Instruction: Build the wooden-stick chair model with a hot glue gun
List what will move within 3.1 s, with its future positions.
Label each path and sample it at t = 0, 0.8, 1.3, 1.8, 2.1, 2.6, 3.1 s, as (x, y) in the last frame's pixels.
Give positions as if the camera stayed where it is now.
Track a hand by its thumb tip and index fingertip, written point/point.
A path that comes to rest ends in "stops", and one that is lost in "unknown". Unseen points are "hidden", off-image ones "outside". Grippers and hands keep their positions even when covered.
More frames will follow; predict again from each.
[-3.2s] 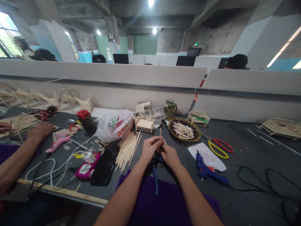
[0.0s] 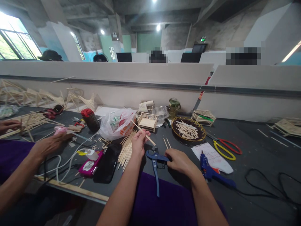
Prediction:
blue cutting pliers: (156, 163) (165, 138) (162, 132) (167, 133) (172, 134) (162, 140) (163, 141)
long wooden stick: (143, 132) (144, 132) (149, 130) (155, 131) (155, 129) (153, 136) (155, 135)
left hand: (146, 131)/(145, 131) (148, 131)/(147, 132) (156, 135)/(156, 135) (161, 138)/(162, 137) (158, 137)/(159, 136) (153, 138)/(157, 136) (151, 140)/(156, 137)
right hand: (171, 162)/(167, 159) (176, 143)/(174, 137) (165, 142)/(168, 135) (161, 145)/(171, 132) (170, 147)/(174, 133) (167, 151)/(167, 138) (167, 151)/(166, 140)

